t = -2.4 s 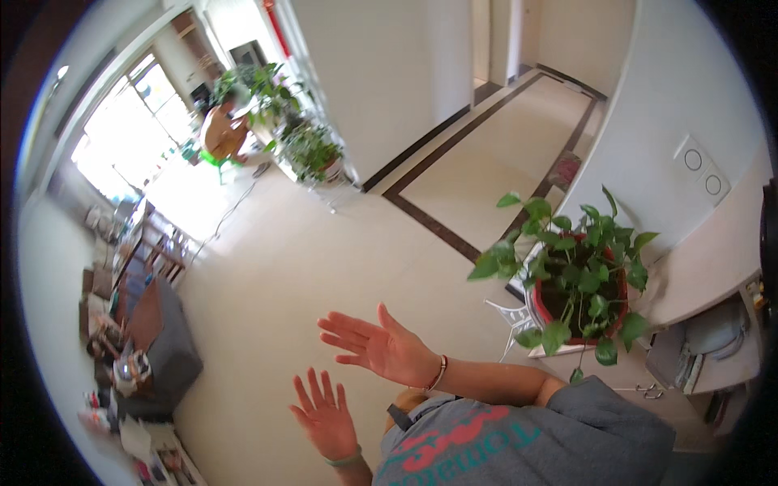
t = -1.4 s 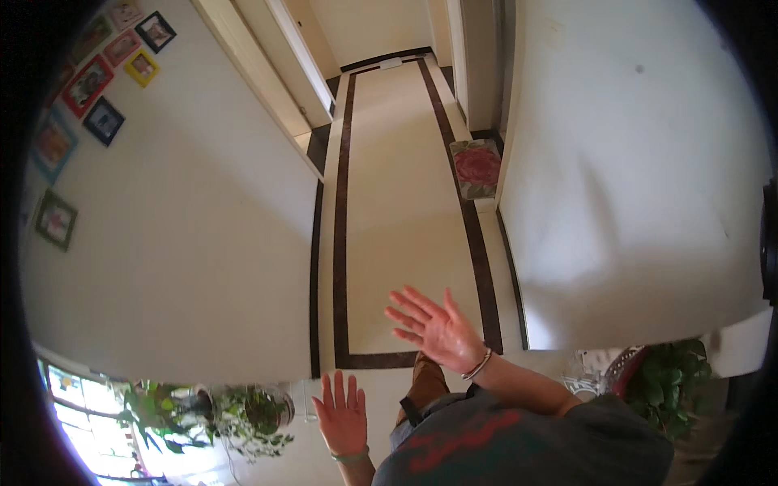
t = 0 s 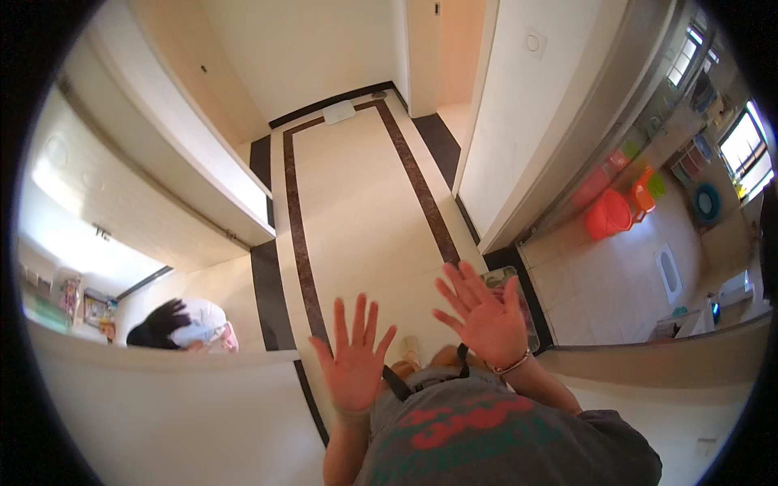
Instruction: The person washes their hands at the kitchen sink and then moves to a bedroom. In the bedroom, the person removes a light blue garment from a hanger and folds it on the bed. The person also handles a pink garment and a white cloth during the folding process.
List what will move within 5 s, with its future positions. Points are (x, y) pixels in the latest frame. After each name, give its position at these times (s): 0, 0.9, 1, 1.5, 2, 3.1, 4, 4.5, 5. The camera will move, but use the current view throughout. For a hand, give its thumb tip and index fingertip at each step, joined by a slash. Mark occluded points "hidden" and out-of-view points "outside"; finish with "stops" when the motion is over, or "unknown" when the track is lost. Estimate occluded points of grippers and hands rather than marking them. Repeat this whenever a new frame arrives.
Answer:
left hand: (311, 337)/(341, 297) (357, 69)/(375, 66) (369, 56)/(386, 53) (453, 23)/(468, 28) (477, 14)/(488, 20) (548, 25)/(554, 32) unknown
right hand: (518, 274)/(463, 261) (452, 52)/(427, 51) (454, 47)/(432, 46) (499, 45)/(493, 42) unknown

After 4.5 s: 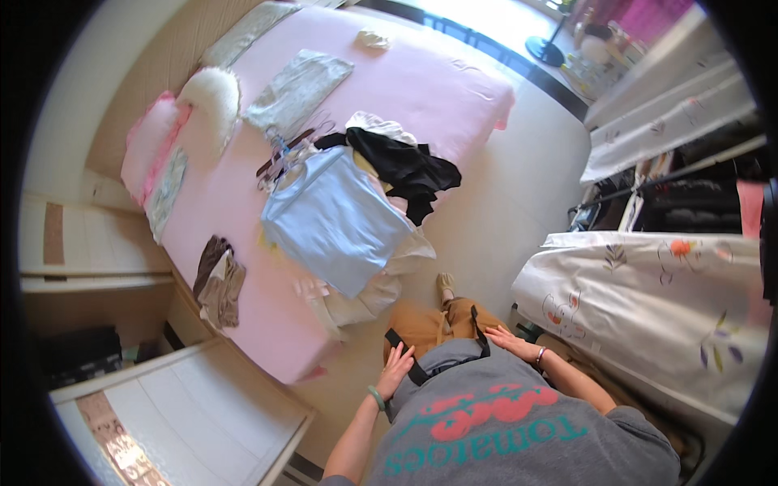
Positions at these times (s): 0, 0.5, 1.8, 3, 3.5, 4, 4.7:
light blue T-shirt: (337, 221) (337, 221) (337, 221) (323, 211) (321, 215) (319, 203) (323, 195)
pink patterned top: (311, 289) (311, 289) (311, 289) (311, 289) (316, 220) (313, 221) (322, 203)
pair of blue-purple wire hangers: (292, 163) (292, 163) (292, 163) (286, 174) (297, 185) (282, 161) (305, 149)
left hand: (411, 362)/(412, 347) (400, 307)/(384, 302) (377, 267)/(378, 272) (272, 211)/(270, 210) (275, 226)/(273, 226) (291, 219)/(287, 217) (276, 202)/(278, 203)
right hand: (495, 339)/(483, 333) (479, 279)/(471, 272) (414, 236)/(425, 236) (292, 172)/(291, 168) (320, 182)/(314, 183) (302, 160)/(307, 160) (327, 138)/(334, 146)

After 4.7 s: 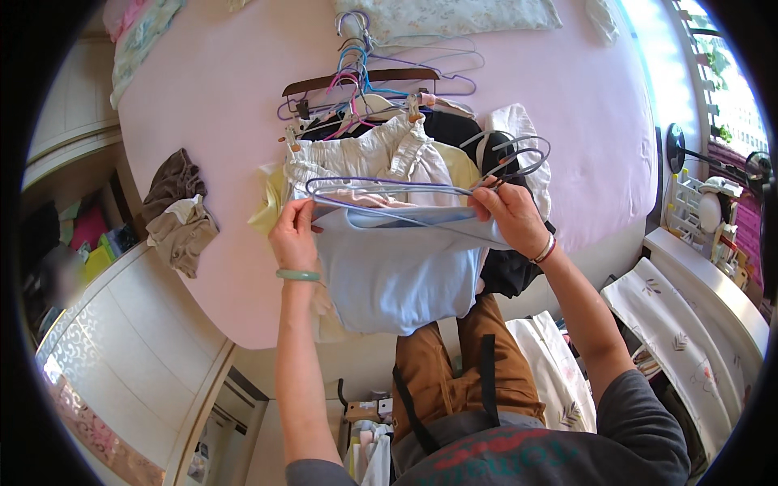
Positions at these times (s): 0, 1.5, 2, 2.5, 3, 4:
light blue T-shirt: (401, 265) (424, 247) (419, 273) (390, 308) (419, 305) (395, 268)
pink patterned top: (377, 202) (338, 180) (331, 257) (326, 281) (338, 276) (199, 364)
pair of blue-purple wire hangers: (432, 200) (587, 169) stops
left hand: (306, 201)/(309, 202) (370, 221)/(369, 172) (387, 244)/(369, 226) (409, 321)/(368, 269) (395, 273)/(387, 266) (213, 410)/(214, 356)
right hand: (478, 188)/(477, 207) (569, 176)/(582, 163) (442, 232)/(435, 210) (413, 298)/(399, 278) (435, 267)/(434, 264) (475, 252)/(478, 235)

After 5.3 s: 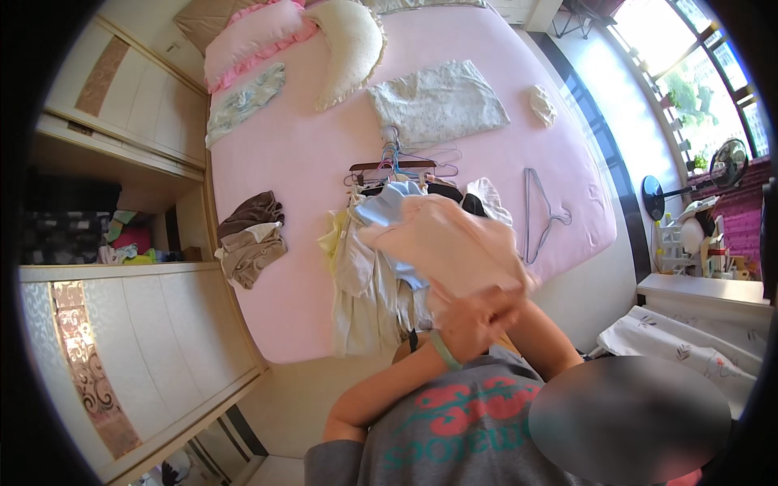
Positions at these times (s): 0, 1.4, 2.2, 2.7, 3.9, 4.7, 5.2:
pink patterned top: (452, 249) (420, 241) (442, 256) (407, 215) (421, 247) (436, 270) (427, 242)
left hand: (520, 311)/(520, 293) (494, 268)/(487, 257) (378, 233)/(380, 227) (446, 257)/(444, 249) (416, 316)/(414, 305) (381, 268)/(372, 263) (396, 309)/(387, 298)
right hand: (432, 230)/(421, 224) (436, 267)/(431, 264) (486, 257)/(474, 249) (500, 248)/(502, 219) (508, 265)/(516, 256) (506, 257)/(513, 248) (491, 279)/(491, 275)

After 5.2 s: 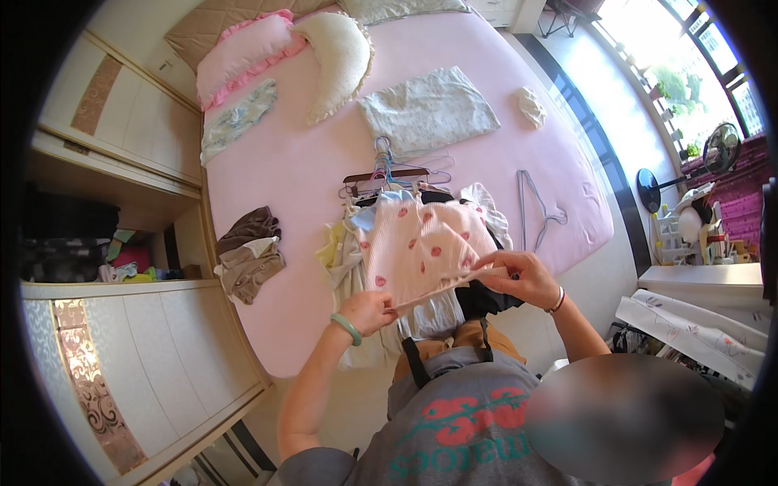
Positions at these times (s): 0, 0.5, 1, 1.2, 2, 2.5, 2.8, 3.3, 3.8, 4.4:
light blue T-shirt: (379, 207) (379, 207) (379, 207) (379, 207) (379, 207) (413, 179) (401, 175) (412, 225) (446, 218) (499, 265)
pink patterned top: (423, 249) (446, 282) (444, 244) (464, 224) (576, 116) (540, 128) stops
left hand: (395, 317)/(386, 306) (415, 317)/(408, 307) (470, 267)/(473, 249) (484, 234)/(490, 226) (496, 221)/(499, 221) (443, 245)/(447, 245) (421, 255)/(424, 256) (396, 276)/(397, 269) (391, 288)/(405, 278) (424, 272)/(435, 265)
right hand: (487, 281)/(487, 277) (485, 289)/(482, 267) (476, 263)/(477, 230) (524, 215)/(519, 197) (552, 113)/(553, 102) (433, 227)/(436, 218) (434, 238)/(426, 230) (442, 265)/(435, 267) (445, 270)/(432, 254) (479, 247)/(470, 234)

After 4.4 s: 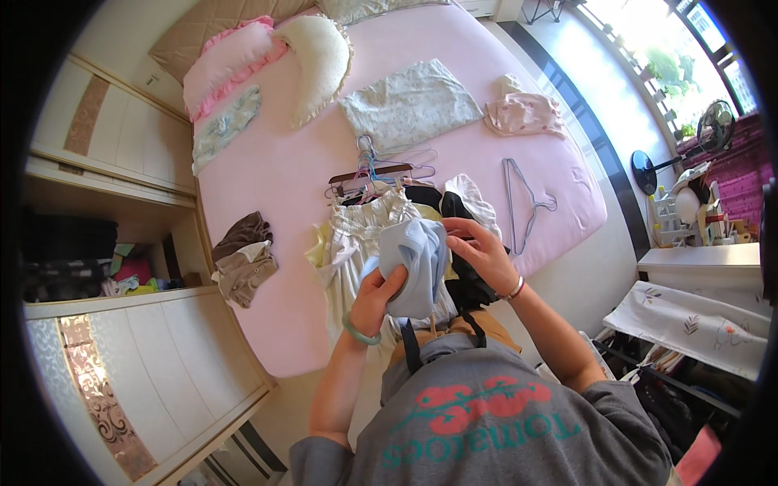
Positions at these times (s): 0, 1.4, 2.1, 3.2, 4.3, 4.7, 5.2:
light blue T-shirt: (413, 265) (418, 263) (426, 218) (418, 249) (441, 269) (497, 298) (497, 268)
left hand: (397, 269)/(409, 261) (366, 262)/(353, 246) (437, 267)/(399, 232) (429, 264)/(423, 245) (442, 240)/(447, 239) (568, 384)/(567, 383) (441, 284)/(437, 283)
right hand: (450, 241)/(443, 227) (439, 219)/(427, 227) (474, 213)/(452, 214) (445, 246)/(441, 255) (460, 250)/(459, 250) (440, 248)/(431, 241) (474, 250)/(458, 241)

